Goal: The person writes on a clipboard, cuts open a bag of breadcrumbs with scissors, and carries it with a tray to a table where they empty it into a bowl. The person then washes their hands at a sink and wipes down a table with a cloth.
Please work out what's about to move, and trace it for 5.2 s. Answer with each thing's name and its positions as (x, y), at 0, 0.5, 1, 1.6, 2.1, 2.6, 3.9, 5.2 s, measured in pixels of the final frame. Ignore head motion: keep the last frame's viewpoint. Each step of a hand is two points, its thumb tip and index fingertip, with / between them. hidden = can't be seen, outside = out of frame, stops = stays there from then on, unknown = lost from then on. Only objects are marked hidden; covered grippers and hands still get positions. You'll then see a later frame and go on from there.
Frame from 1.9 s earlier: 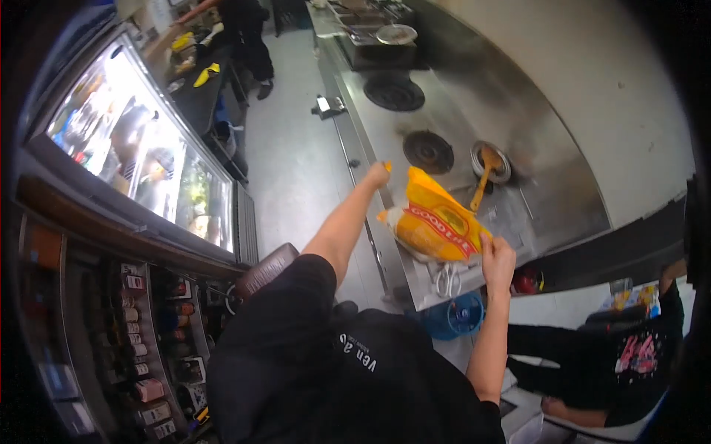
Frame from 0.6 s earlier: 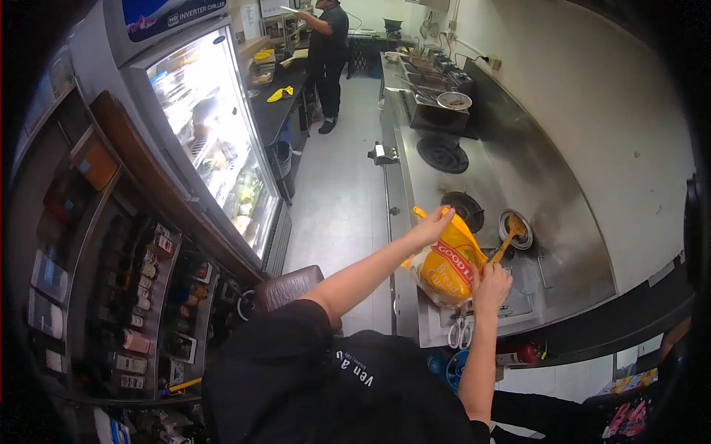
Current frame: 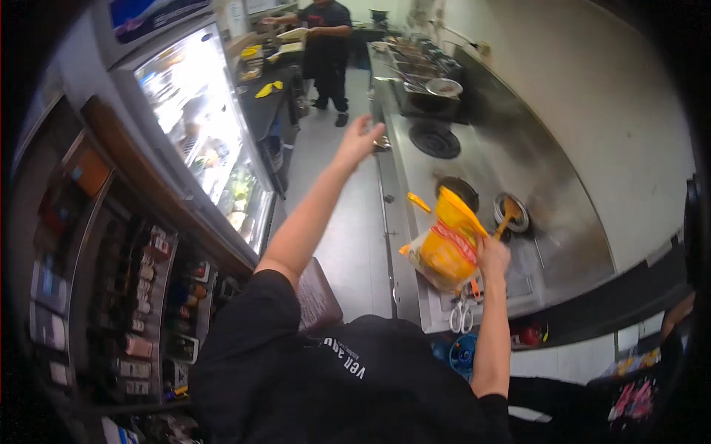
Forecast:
yellow breadcrumb bag: (447, 244) (498, 256) (490, 340) (477, 385) (482, 377) (482, 363) (482, 236) (480, 169)
white plastic tray: (293, 32) (293, 32) (293, 32) (293, 32) (337, 79) (345, 100) (413, 136) hidden
left hand: (383, 125)/(371, 117) (344, 97)/(333, 95) (366, 101)/(350, 110) (361, 100)/(347, 112) (349, 107)/(343, 108) (356, 143)/(349, 134) (405, 149)/(407, 150) (417, 201)/(424, 193)
right hand: (475, 236)/(482, 244) (544, 249)/(543, 269) (543, 349)/(535, 372) (537, 412)/(531, 426) (539, 400)/(535, 413) (543, 376)/(539, 392) (496, 239)/(509, 246) (520, 143)/(523, 159)

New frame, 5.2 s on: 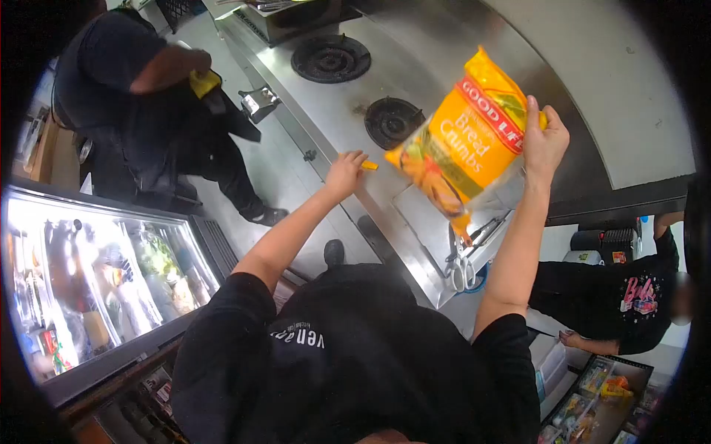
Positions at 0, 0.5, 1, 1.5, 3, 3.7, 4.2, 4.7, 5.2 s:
yellow breadcrumb bag: (464, 144) (447, 158) (441, 142) (437, 93) hidden hidden hidden hidden (358, 10)
yellow strip of plastic packaging: (366, 165) (346, 155) stops
left hand: (360, 174)/(362, 157) (362, 177)/(367, 150) (408, 224)/(396, 181) (235, 184)/(210, 174) (119, 102)/(114, 108) (88, 79)/(82, 85) (99, 58)/(93, 64) (88, 71)/(83, 80) (80, 81)/(75, 90)
right hand: (531, 99)/(534, 120) (479, 150)/(475, 156) (469, 104)/(471, 116) (456, 23)/(466, 31) outside outside outside unknown

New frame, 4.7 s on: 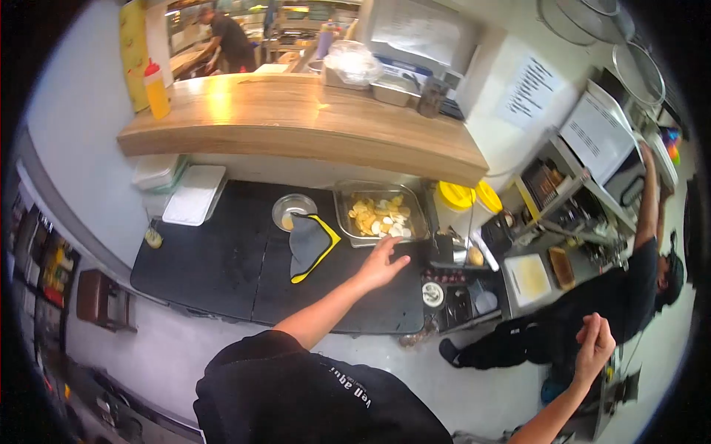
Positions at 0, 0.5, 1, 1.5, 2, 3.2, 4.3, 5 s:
white plastic tray: hidden hidden hidden hidden (674, 243) (583, 309) (379, 324) (58, 207)
left hand: (407, 259)/(400, 238) (308, 248)/(269, 232) unknown
right hand: (597, 316)/(585, 323) (541, 247)/(532, 262) (471, 237)/(463, 242) (490, 252)/(485, 258) (627, 295)/(625, 299) (549, 317)/(552, 306) (371, 240)/(359, 236) (111, 189)/(112, 191)

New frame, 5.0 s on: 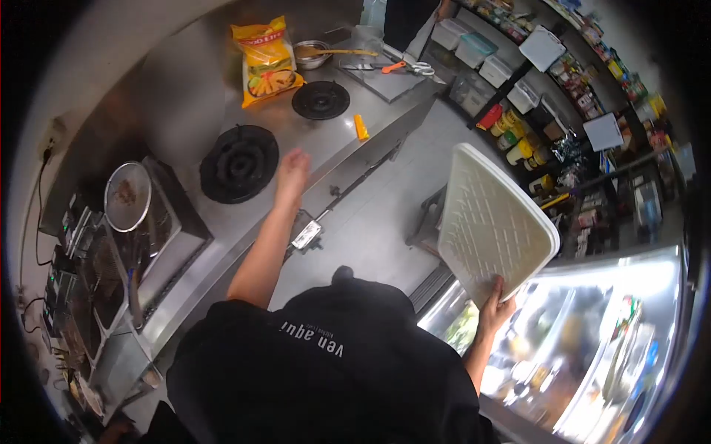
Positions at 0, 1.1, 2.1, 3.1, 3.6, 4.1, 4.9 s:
yellow breadcrumb bag: (267, 62) (251, 74) (445, 0) outside outside outside outside
white plastic tray: (494, 225) (492, 34) outside outside outside outside outside
left hand: (308, 155)/(301, 150) (233, 44)/(223, 44) outside outside outside outside outside
right hand: (499, 280)/(499, 277) (514, 69)/(514, 68) (472, 9)/(473, 11) outside outside outside outside

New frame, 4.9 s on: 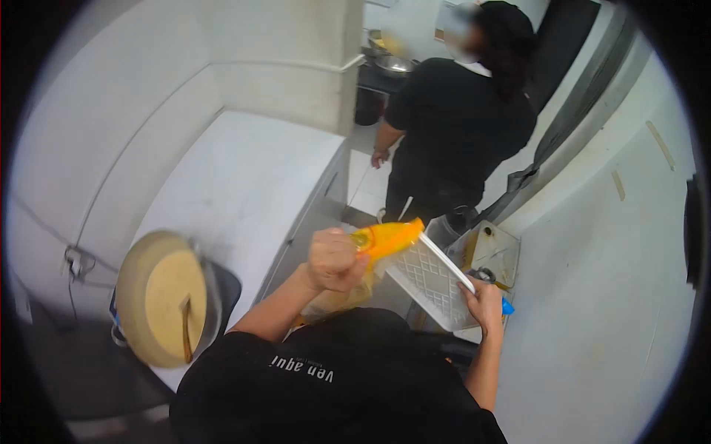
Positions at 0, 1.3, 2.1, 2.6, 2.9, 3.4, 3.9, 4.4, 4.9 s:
yellow breadcrumb bag: (361, 266) (401, 72) (364, 48) (363, 46) (369, 45) (361, 36) (362, 15) (369, 21) (387, 20)
white plastic tray: (431, 280) (443, 112) (397, 101) (400, 101) (391, 103) (380, 93) (380, 79) (381, 63) (381, 63)
left hand: (366, 260)/(339, 271) (399, 67)/(394, 72) (349, 32)/(350, 40) (358, 41)/(356, 44) (366, 44)/(362, 46) (357, 33)/(354, 36) (359, 10)/(357, 15) (357, 11)/(356, 17) (377, 12)/(375, 17)
right hand: (463, 287)/(466, 279) (461, 105)/(458, 100) (410, 94)/(412, 94) (409, 95)/(411, 98) (402, 98)/(407, 101) (392, 90)/(400, 90) (363, 51)/(359, 54) (416, 68)/(423, 65) (403, 61)/(401, 65)

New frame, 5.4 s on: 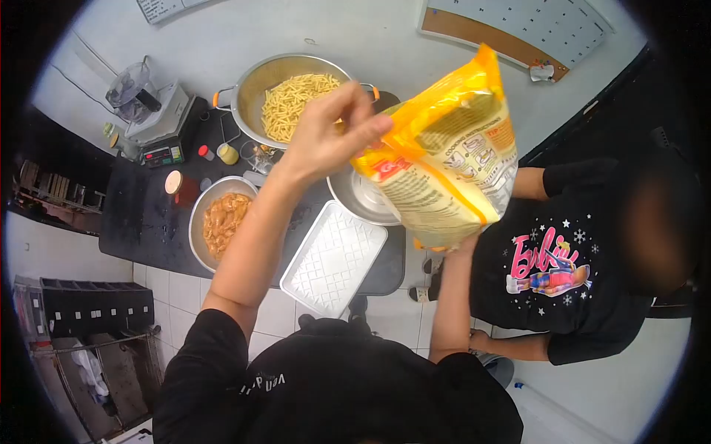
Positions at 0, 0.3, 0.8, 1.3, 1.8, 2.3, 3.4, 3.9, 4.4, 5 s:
yellow breadcrumb bag: (447, 158) (459, 187) (454, 192) (449, 181) (448, 174) (419, 198) (80, 343) (72, 286) (81, 243) (148, 118)
crumpled clear plastic glove: hidden hidden hidden hidden hidden (420, 274) (177, 345) (104, 285) hidden hidden
left hand: (384, 123)/(373, 112) (435, 131)/(421, 115) (395, 136)/(402, 137) (393, 120)/(395, 121) (406, 106)/(406, 104) (471, 181)/(480, 169) (73, 323)/(72, 328) (75, 283)/(72, 286) (62, 254)/(54, 241) (88, 261)/(82, 252)
right hand: (478, 213)/(462, 196) (496, 230)/(500, 217) (490, 223)/(499, 211) (487, 217)/(496, 208) (486, 225)/(495, 218) (426, 255)/(427, 248) (157, 340)/(163, 331) (96, 297)/(95, 277) (79, 235)/(82, 231) (140, 101)/(153, 99)

